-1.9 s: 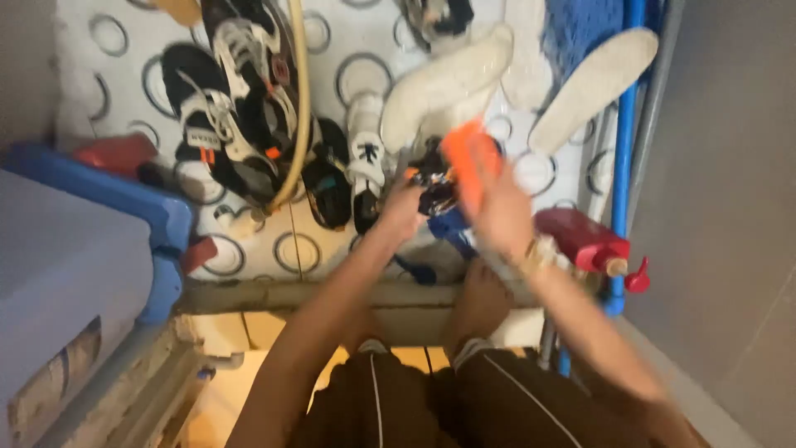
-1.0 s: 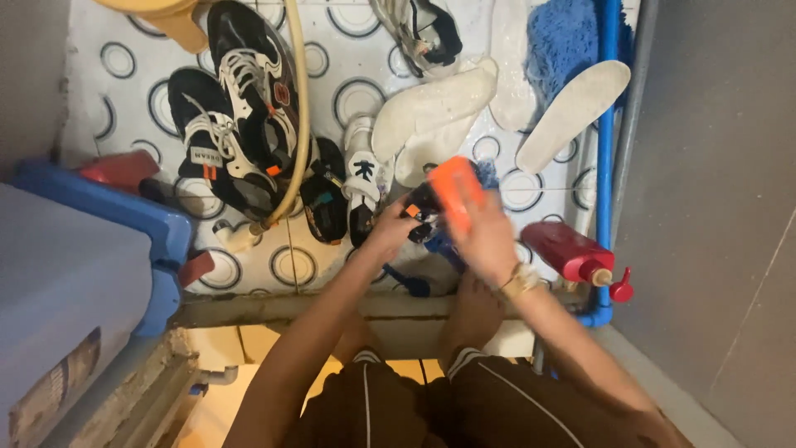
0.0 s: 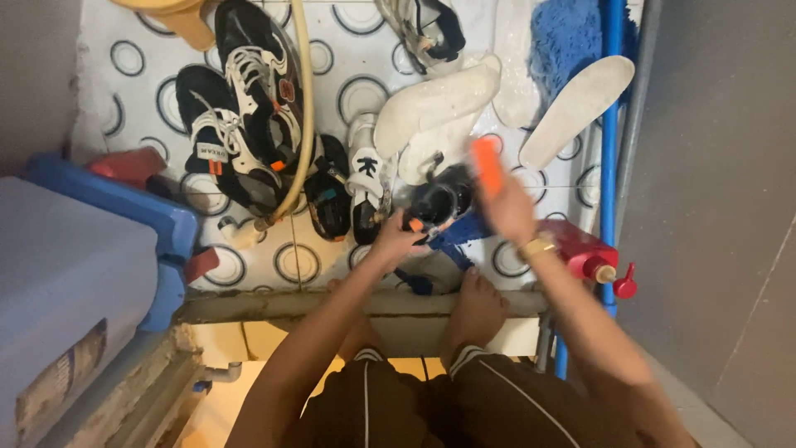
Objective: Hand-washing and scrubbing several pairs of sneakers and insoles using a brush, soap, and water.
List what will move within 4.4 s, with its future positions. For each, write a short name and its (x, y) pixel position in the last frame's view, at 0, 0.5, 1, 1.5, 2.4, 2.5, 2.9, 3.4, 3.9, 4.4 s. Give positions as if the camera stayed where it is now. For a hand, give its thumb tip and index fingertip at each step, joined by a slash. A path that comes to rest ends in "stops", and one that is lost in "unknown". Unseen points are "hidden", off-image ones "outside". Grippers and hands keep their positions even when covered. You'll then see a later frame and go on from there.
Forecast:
orange scrub brush: (486, 165) (474, 166) (478, 172) (481, 177) (492, 159) (468, 161) (475, 161) (487, 161) (446, 187) (451, 192)
small black strap sandal: (439, 203) (442, 200) (440, 198) (428, 189) (423, 181) (421, 185) (420, 184) (429, 180) (420, 186) (432, 159)
left hand: (429, 228)/(421, 217) (414, 213)/(413, 185) (421, 209)/(414, 189) (401, 208)/(391, 191) (395, 206)/(392, 197) (397, 201)/(396, 194) (401, 196)/(385, 186) (408, 197)/(400, 187) (399, 181)/(394, 184) (416, 176)/(420, 179)
right hand: (472, 180)/(489, 159) (469, 187)/(481, 171) (465, 192)/(478, 163) (473, 203)/(485, 164) (485, 187)/(489, 149) (461, 187)/(465, 147) (469, 185)/(473, 145) (481, 183)/(497, 141) (447, 214)/(444, 172) (450, 218)/(448, 181)

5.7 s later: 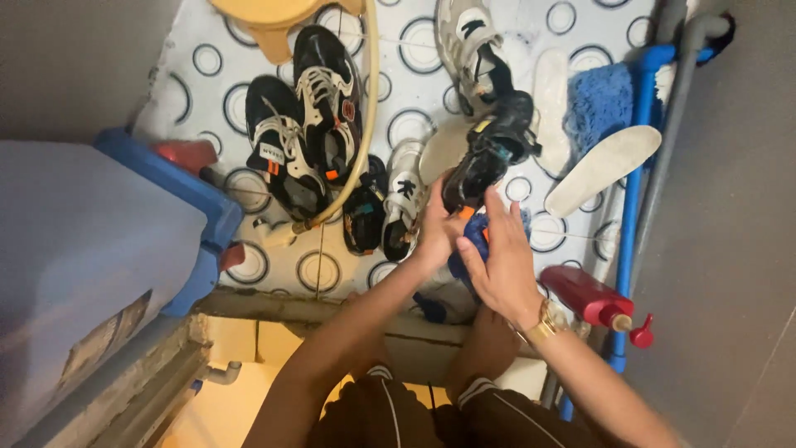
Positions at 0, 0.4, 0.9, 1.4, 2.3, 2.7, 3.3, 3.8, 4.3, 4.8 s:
orange scrub brush: (486, 236) (486, 236) (486, 236) (486, 236) (512, 243) (518, 248) stops
small black strap sandal: (490, 152) (518, 152) (504, 140) (497, 124) (464, 139) (476, 158) (487, 206) (486, 207) (506, 174) (512, 178)
left hand: (482, 201)/(459, 169) (487, 209)/(480, 168) (488, 202)/(473, 157) (464, 186)/(457, 160) (449, 171)/(435, 161) (455, 175)/(449, 166) (458, 207)/(470, 185) (466, 202)/(467, 191) (469, 184)/(465, 178) (491, 224)/(470, 155)
right hand: (458, 240)/(487, 192) (499, 143)/(503, 184) (492, 113)/(478, 148) (452, 157)/(469, 154) (510, 215)/(515, 203) (523, 221)/(551, 191) (527, 200)/(521, 184) (493, 210)/(515, 184) (529, 225)/(522, 206) (516, 228)/(515, 211)

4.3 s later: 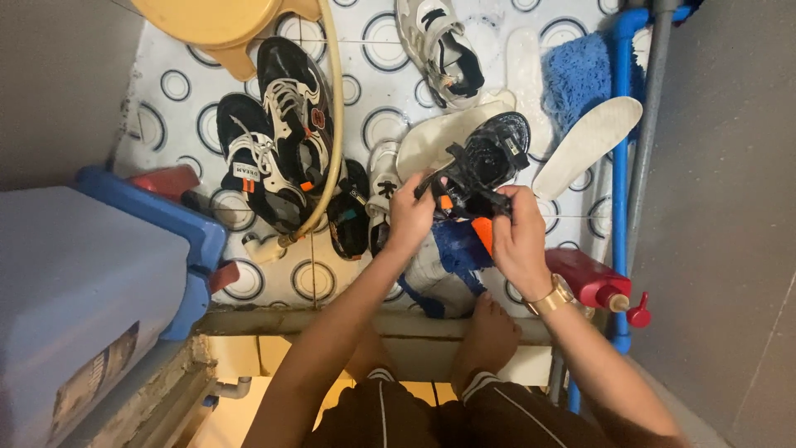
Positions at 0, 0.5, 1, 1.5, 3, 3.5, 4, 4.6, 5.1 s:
small black strap sandal: (480, 165) (483, 171) (479, 172) (478, 194) (433, 171) (445, 167) (454, 186) (454, 193) (425, 169)
left hand: (444, 180)/(440, 174) (465, 221)/(439, 152) (462, 183)/(451, 163) (462, 251)/(463, 221) (419, 160)/(434, 166) (432, 156)/(452, 158) (422, 187)/(438, 180) (464, 196)/(456, 160) (422, 155)/(426, 157)
right hand: (509, 216)/(499, 197) (493, 221)/(489, 204) (473, 231)/(473, 208) (448, 236)/(472, 199) (388, 275)/(425, 197) (405, 253)/(437, 188) (422, 217)/(451, 184) (441, 199)/(465, 138) (480, 237)/(484, 184)

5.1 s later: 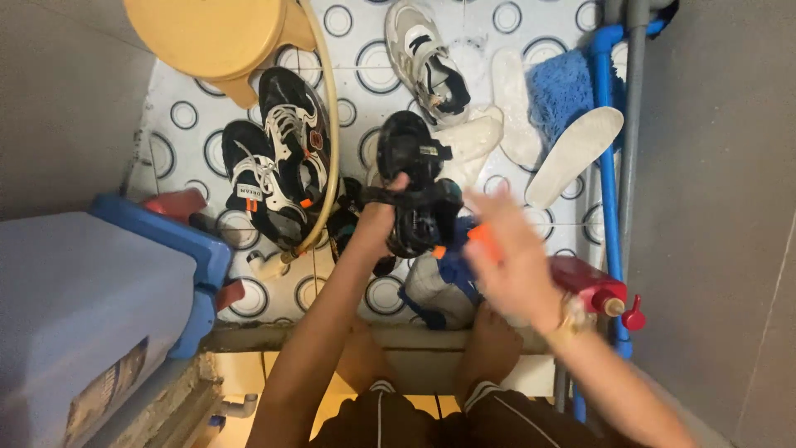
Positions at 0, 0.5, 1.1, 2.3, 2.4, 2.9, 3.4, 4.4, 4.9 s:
orange scrub brush: (485, 243) (485, 243) (485, 243) (485, 243) (485, 243) (485, 243) (485, 243) (485, 243) (509, 201)
small black strap sandal: (415, 183) (428, 179) (430, 181) (431, 181) (447, 197) (446, 168) (478, 182) (457, 210) (444, 224)
left hand: (410, 170)/(417, 172) (416, 174)/(436, 179) (412, 165)/(432, 162) (406, 180)/(442, 186) (413, 197)/(438, 191) (450, 174)/(427, 158) (433, 150)/(438, 131) (478, 240)/(441, 225) (436, 254)/(420, 238)
right hand: (466, 244)/(466, 194) (390, 299)/(409, 244) (408, 301)/(428, 281) (394, 245)/(421, 247) (398, 189)/(426, 190) (454, 161)/(449, 198) (499, 174)/(483, 184) (466, 236)/(466, 239) (492, 234)/(518, 202)

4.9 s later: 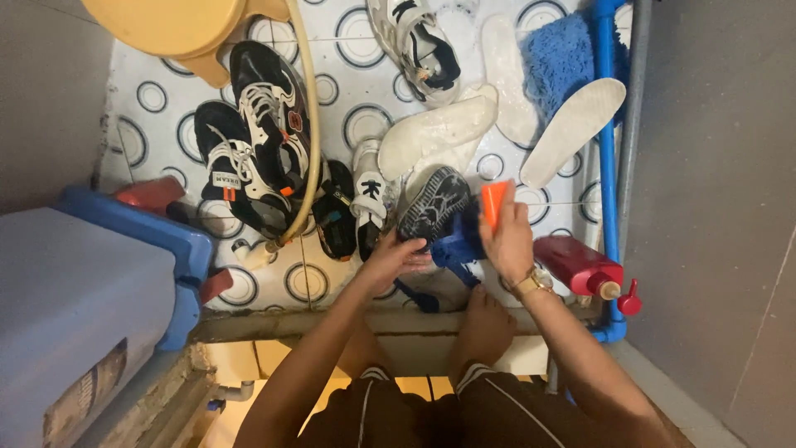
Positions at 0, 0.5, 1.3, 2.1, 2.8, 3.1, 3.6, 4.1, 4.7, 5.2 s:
orange scrub brush: (495, 204) (455, 180) (460, 178) (427, 209) (447, 202) (474, 192) (494, 182) (461, 185) (444, 210) (471, 211)
small black strap sandal: (434, 208) (423, 207) (426, 205) (434, 204) (425, 221) (437, 215) (442, 213) (446, 225) stops
small black shoe with orange and teal details: (335, 210) (335, 210) (335, 210) (335, 210) (335, 210) (335, 210) (335, 210) (335, 210) (330, 226) (405, 223)
left hand: (426, 240)/(410, 222) (424, 243)/(418, 231) (417, 239)/(405, 226) (421, 258)/(415, 222) (418, 223)/(418, 230) (410, 221)/(424, 241) (388, 219)/(411, 241) (407, 231)/(430, 271) (326, 254)/(324, 258) (390, 278)/(366, 218)
right hand: (484, 217)/(512, 183) (451, 200)/(458, 171) (464, 202)/(474, 171) (425, 248)/(452, 220) (435, 226)/(447, 188) (468, 215)/(480, 178) (490, 200)/(509, 173) (495, 188)/(527, 150) (491, 197)/(522, 154) (493, 195)/(528, 149)

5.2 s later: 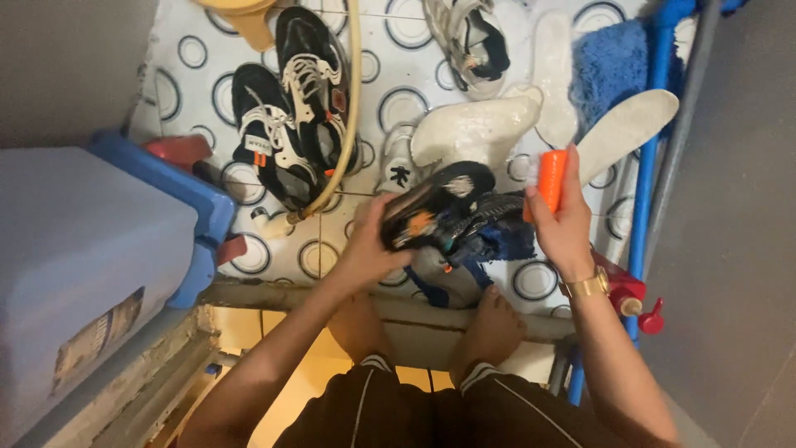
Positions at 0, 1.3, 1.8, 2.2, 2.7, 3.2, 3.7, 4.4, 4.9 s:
orange scrub brush: (549, 182) (419, 219) (431, 211) (442, 196) (501, 154) (489, 179) (499, 174) (427, 222) (478, 176)
small black shoe with orange and teal details: (435, 207) (452, 185) (450, 184) (445, 184) (451, 185) (443, 191) (436, 197) (445, 147) (444, 175)
left hand: (412, 260)/(396, 196) (421, 213)/(426, 214) (411, 183)/(429, 205) (403, 189)/(425, 211) (441, 185)/(431, 199) (421, 182)/(427, 188) (399, 206)/(428, 217) (431, 183)/(425, 211) (438, 193)/(420, 233)
right hand: (529, 190)/(574, 147) (410, 243)/(413, 205) (427, 237)/(426, 193) (435, 214)/(446, 171) (488, 167)/(506, 142) (473, 196)/(493, 150) (476, 187)/(506, 147) (416, 253)/(420, 201) (461, 193)/(483, 161)

